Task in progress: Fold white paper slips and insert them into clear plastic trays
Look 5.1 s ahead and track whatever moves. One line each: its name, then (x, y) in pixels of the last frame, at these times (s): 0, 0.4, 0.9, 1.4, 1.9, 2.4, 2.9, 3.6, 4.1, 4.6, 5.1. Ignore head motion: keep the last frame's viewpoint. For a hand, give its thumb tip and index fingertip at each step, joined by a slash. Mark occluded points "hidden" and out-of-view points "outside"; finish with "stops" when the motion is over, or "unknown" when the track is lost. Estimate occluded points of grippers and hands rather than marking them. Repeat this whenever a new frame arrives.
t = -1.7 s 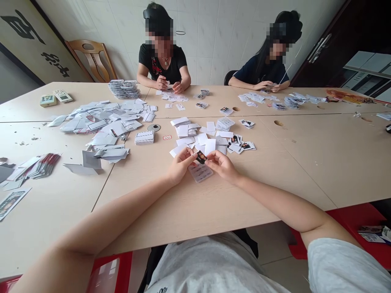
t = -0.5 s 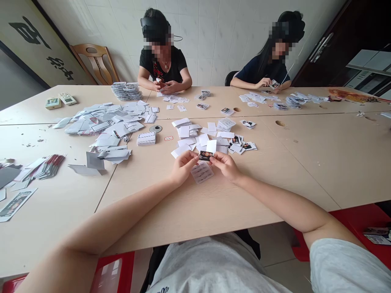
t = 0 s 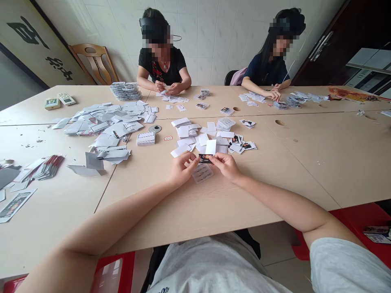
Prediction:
clear plastic tray: (202, 173) (202, 173) (202, 173) (202, 173) (202, 166) (203, 167) (205, 172) (203, 166) stops
left hand: (199, 159)/(196, 166) (199, 159)/(196, 165) (198, 158)/(195, 165) (204, 169)/(193, 166) (203, 175)/(200, 157) (209, 176)/(201, 157) (204, 165)/(202, 167) (210, 173)/(198, 159) (200, 159)/(197, 163) stops

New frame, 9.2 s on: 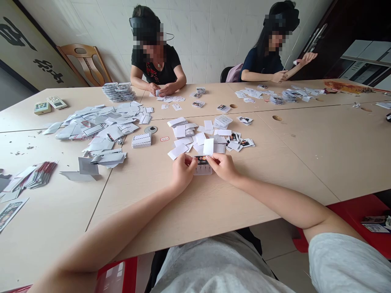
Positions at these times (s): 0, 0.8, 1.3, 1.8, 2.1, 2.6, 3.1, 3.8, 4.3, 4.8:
left hand: (195, 159)/(192, 164) (195, 160)/(192, 164) (195, 160)/(192, 164) (195, 160)/(192, 164) (196, 158)/(192, 163) (205, 162)/(199, 167) (200, 157)/(204, 165) (201, 160)/(205, 155) (201, 159)/(206, 158) (200, 159)/(204, 162)
right hand: (208, 158)/(217, 166) (208, 158)/(218, 166) (208, 158)/(218, 166) (207, 159)/(218, 167) (208, 157)/(222, 165) (208, 162)/(222, 169) (208, 158)/(220, 166) (210, 155)/(208, 158) stops

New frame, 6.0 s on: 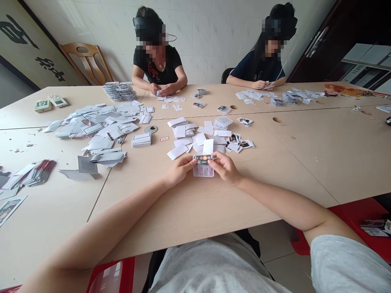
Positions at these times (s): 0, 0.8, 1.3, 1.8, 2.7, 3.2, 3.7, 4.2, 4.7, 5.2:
clear plastic tray: (203, 167) (203, 169) (203, 107) (212, 105) stops
dark printed sticker: (203, 160) (204, 162) (208, 108) (217, 107) stops
clear plastic tray: (223, 122) (223, 122) (223, 122) (221, 123) (200, 168) (203, 171) stops
dark printed sticker: (246, 121) (246, 121) (246, 121) (246, 121) (246, 121) (246, 121) (236, 124) (222, 130) (199, 164) (196, 162)
white backing paper slip: hidden hidden hidden hidden hidden hidden hidden (225, 128) (204, 158) (207, 164)
left hand: (200, 160)/(205, 163) (201, 161)/(206, 166) (192, 154)/(200, 153) (200, 163)/(203, 163) (204, 173)/(203, 164) (205, 178)/(206, 167) (205, 178)/(205, 167) (202, 170)/(202, 160) (201, 170)/(202, 169) (197, 163)/(195, 165)
right hand: (209, 162)/(209, 163) (212, 156)/(215, 166) (213, 118)/(213, 121) (220, 128)/(222, 122) (210, 176)/(204, 168) (250, 136)/(248, 134) unknown

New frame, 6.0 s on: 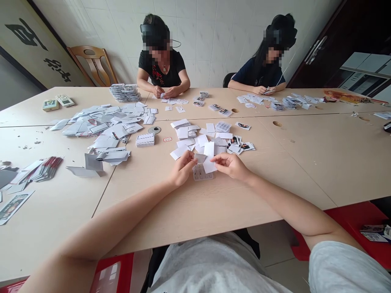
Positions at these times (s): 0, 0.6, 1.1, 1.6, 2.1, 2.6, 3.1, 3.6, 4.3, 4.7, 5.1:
dark printed sticker: (200, 158) (197, 157) (195, 155) (194, 154) (193, 153) (201, 152) (205, 158) (203, 154) (198, 157) (200, 163) (205, 165)
white backing paper slip: (209, 165) (209, 166) (209, 165) (210, 165) (211, 164) (209, 152) (209, 149) stops
left hand: (197, 158)/(195, 162) (194, 156)/(193, 161) (190, 154)/(190, 156) (189, 153)/(189, 156) (188, 152)/(190, 152) (198, 160)/(198, 160) (205, 168)/(209, 156) (202, 163)/(203, 167) (197, 160)/(196, 166) (199, 163)/(195, 168) (204, 167)/(199, 171)
right hand: (216, 167)/(211, 163) (216, 167)/(210, 163) (217, 167)/(211, 164) (217, 167)/(211, 164) (217, 165)/(213, 163) (213, 164)/(208, 157) (211, 166)/(204, 160) (208, 173)/(206, 152) (206, 174)/(201, 156) (206, 173)/(207, 153) (210, 170)/(205, 163)

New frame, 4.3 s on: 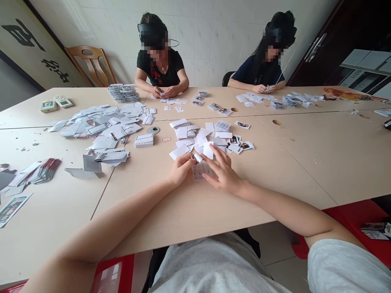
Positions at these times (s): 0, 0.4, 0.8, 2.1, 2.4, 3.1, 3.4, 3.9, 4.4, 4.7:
dark printed sticker: (197, 158) (199, 163) (204, 166) (206, 165) stops
left hand: (196, 160)/(195, 166) (198, 163)/(194, 168) (204, 167)/(199, 171) (203, 179)/(199, 170) (202, 177)/(200, 172) (199, 163)/(196, 171) (199, 163)/(196, 170) (199, 162)/(194, 167) stops
right hand: (205, 175)/(200, 156) (205, 173)/(206, 154) (210, 170)/(205, 164) (211, 162)/(211, 165) (211, 163)/(210, 166) (211, 161)/(213, 166) (211, 162)/(212, 167) (211, 162)/(213, 167) (211, 162)/(215, 168) (213, 162)/(218, 168)

